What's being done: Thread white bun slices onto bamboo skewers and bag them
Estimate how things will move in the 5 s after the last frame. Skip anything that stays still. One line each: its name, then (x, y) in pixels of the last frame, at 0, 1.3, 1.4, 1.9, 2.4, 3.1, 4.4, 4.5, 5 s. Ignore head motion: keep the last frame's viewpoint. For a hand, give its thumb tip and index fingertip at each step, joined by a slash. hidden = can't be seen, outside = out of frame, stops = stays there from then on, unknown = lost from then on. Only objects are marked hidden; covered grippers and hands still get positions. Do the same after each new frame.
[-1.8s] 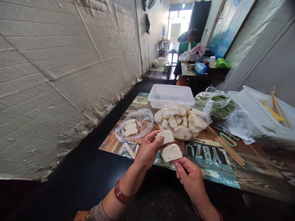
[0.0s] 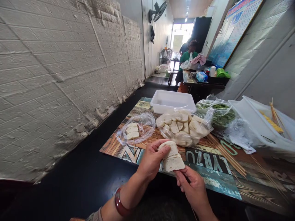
white bun slice: (174, 163) (182, 175) (182, 175) (181, 173) (180, 174) (176, 168) (189, 160) stops
white bun slice: (169, 149) (173, 164) (173, 163) (173, 161) (173, 162) (172, 154) (183, 148) stops
bamboo skewer: (180, 175) hidden hidden hidden hidden (182, 178) (194, 169) stops
left hand: (172, 147)/(172, 143) (173, 161)/(178, 157) (174, 160)/(178, 157) (174, 158)/(180, 157) (173, 157)/(178, 165) (169, 148)/(170, 140) (166, 121)/(169, 114) (167, 122)/(168, 115) (166, 120)/(163, 119)
right hand: (176, 171)/(173, 177) (184, 182)/(180, 191) (184, 182)/(181, 192) (182, 180)/(180, 189) (180, 176)/(178, 186) (179, 174)/(178, 184) (193, 165)/(187, 167) stops

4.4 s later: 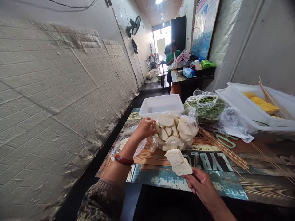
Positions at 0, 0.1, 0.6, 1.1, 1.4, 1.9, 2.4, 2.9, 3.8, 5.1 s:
white bun slice: (182, 168) (182, 168) (182, 168) (181, 168) (182, 169) (171, 186) (167, 186) (168, 187) (166, 186) (166, 185)
white bun slice: (174, 157) (174, 156) (174, 156) (174, 156) (175, 157) (163, 172) (160, 172) stops
small white bun slice: hidden hidden hidden (151, 126) (154, 141) (147, 154) (141, 158) (143, 161) (145, 155) (144, 156)
bamboo skewer: (188, 178) (187, 177) (187, 177) (186, 177) (187, 179) (176, 197) (172, 196) stops
left hand: (154, 130)/(156, 123) (155, 131)/(156, 124) (154, 129)/(151, 129) (151, 127)/(155, 126) (148, 142)/(153, 139) (146, 157)/(147, 150) (137, 159)/(142, 152) (140, 167)/(142, 158) (140, 155)/(143, 150) (140, 158)/(143, 151)
right hand: (186, 173)/(181, 177) (185, 173)/(181, 177) (185, 174)/(182, 179) (184, 173)/(181, 177) (184, 175)/(183, 179) (173, 192)/(171, 201) (168, 193)/(168, 199) (169, 194)/(168, 200) (168, 193)/(168, 202) (168, 192)/(167, 200)

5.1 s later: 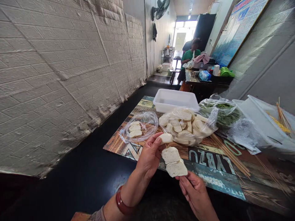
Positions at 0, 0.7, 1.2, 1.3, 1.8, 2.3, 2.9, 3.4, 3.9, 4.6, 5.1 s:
white bun slice: (177, 169) (176, 169) (175, 167) (175, 167) (175, 167) (174, 168) (173, 167) (173, 169) (175, 170) (164, 155) (163, 137)
white bun slice: (171, 155) (171, 155) (170, 154) (170, 153) (171, 153) (170, 155) (169, 155) (170, 157) (171, 159) (160, 144) (160, 129)
small white bun slice: (165, 138) (166, 139) (167, 141) (167, 140) (169, 141) (158, 146) (157, 144) (156, 146) (153, 148) (149, 134) (146, 122)
bamboo skewer: (181, 179) (181, 178) (179, 177) (179, 177) (179, 176) (178, 176) (176, 176) (176, 178) (178, 179) (168, 163) (166, 146)
left hand: (163, 138)/(162, 134) (164, 138)/(162, 134) (166, 141)/(164, 136) (166, 141)/(164, 137) (165, 140)/(165, 135) (166, 144)/(169, 142) (166, 144)/(170, 143) (167, 145)/(171, 145) (167, 148)/(171, 148) (136, 129)/(143, 129) (138, 128)/(141, 128)
right hand: (179, 175)/(175, 181) (179, 175)/(175, 182) (178, 173)/(175, 181) (177, 172)/(174, 180) (177, 171)/(174, 179) (176, 174)/(173, 182) (176, 178)/(172, 184) (175, 177)/(171, 184) (174, 176)/(176, 192) (168, 164)/(165, 171) (165, 147)/(163, 151)

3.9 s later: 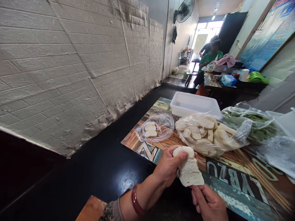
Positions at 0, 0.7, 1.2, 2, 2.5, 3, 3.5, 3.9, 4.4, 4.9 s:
white bun slice: (192, 178) (180, 159) (180, 140) (158, 129) stops
white bun slice: (188, 166) (176, 147) (178, 131) (156, 124) (159, 125) stops
small white bun slice: (184, 152) (172, 138) (177, 127) (155, 120) (159, 122) stops
bamboo skewer: (195, 188) (184, 167) (180, 148) (159, 135) (160, 136) (160, 138) (164, 140) stops
small clear plastic bag: (155, 128) (155, 128) (156, 127) (156, 127) (157, 128) (156, 128) (152, 127) (147, 128) (147, 127) (150, 121)
left hand: (190, 153)/(193, 154) (155, 129)/(162, 129) (155, 127)/(158, 127) (153, 113)/(155, 113) (149, 124)/(148, 119) (142, 121)/(144, 121) (164, 134)/(168, 131) (160, 136)/(163, 136) (159, 131)/(162, 129) (164, 124)/(166, 121)
right hand: (192, 185)/(193, 202) (186, 170)/(181, 177) (184, 151)/(180, 155) (161, 135)/(160, 140) (160, 135)/(160, 140) (160, 143)/(158, 145) (170, 133)/(165, 130) (162, 127)/(161, 127) (165, 124)/(165, 118) (170, 142)/(169, 135)

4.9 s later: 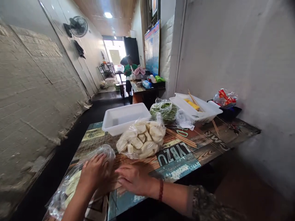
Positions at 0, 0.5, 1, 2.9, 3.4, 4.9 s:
small clear plastic bag: (81, 178) (87, 182) stops
bamboo skewer: hidden hidden hidden (170, 173) (170, 173) (156, 200)
white bun slice: hidden hidden hidden (138, 129) (139, 156) (127, 181)
left hand: (106, 163)/(108, 157) (149, 168)/(149, 166) (149, 172)/(153, 169) (140, 130)/(140, 127) (144, 157)/(139, 148) (127, 179)/(129, 170)
right hand: (118, 182)/(114, 174) (174, 143)/(172, 141) (175, 141)/(176, 144) (157, 159)/(150, 164) (159, 158)/(150, 156) (154, 202)/(142, 189)

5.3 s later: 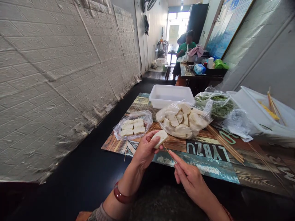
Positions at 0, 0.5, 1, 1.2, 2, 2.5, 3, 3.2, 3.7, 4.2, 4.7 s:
white bun slice: (160, 138) (158, 138) (160, 140) (160, 140) (162, 142) (163, 142) (164, 146) (166, 148) (168, 151) (169, 153) (173, 156)
left hand: (162, 137)/(162, 133) (161, 137)/(160, 132) (162, 138)/(162, 134) (163, 139)/(162, 134) (166, 143)/(165, 136) (164, 141)/(167, 139) (169, 146)/(168, 146) (170, 148)/(170, 149) (173, 153)/(172, 148) (171, 152)/(173, 153) (177, 154)/(176, 160)
right hand: (176, 166)/(167, 151) (176, 167)/(167, 152) (177, 166)/(168, 152) (177, 167)/(168, 152) (176, 165)/(167, 152) (176, 166)/(168, 153) (178, 169)/(169, 161) (178, 170)/(170, 161) (177, 169)/(169, 162) (177, 169)/(169, 165) (178, 166)/(176, 179)

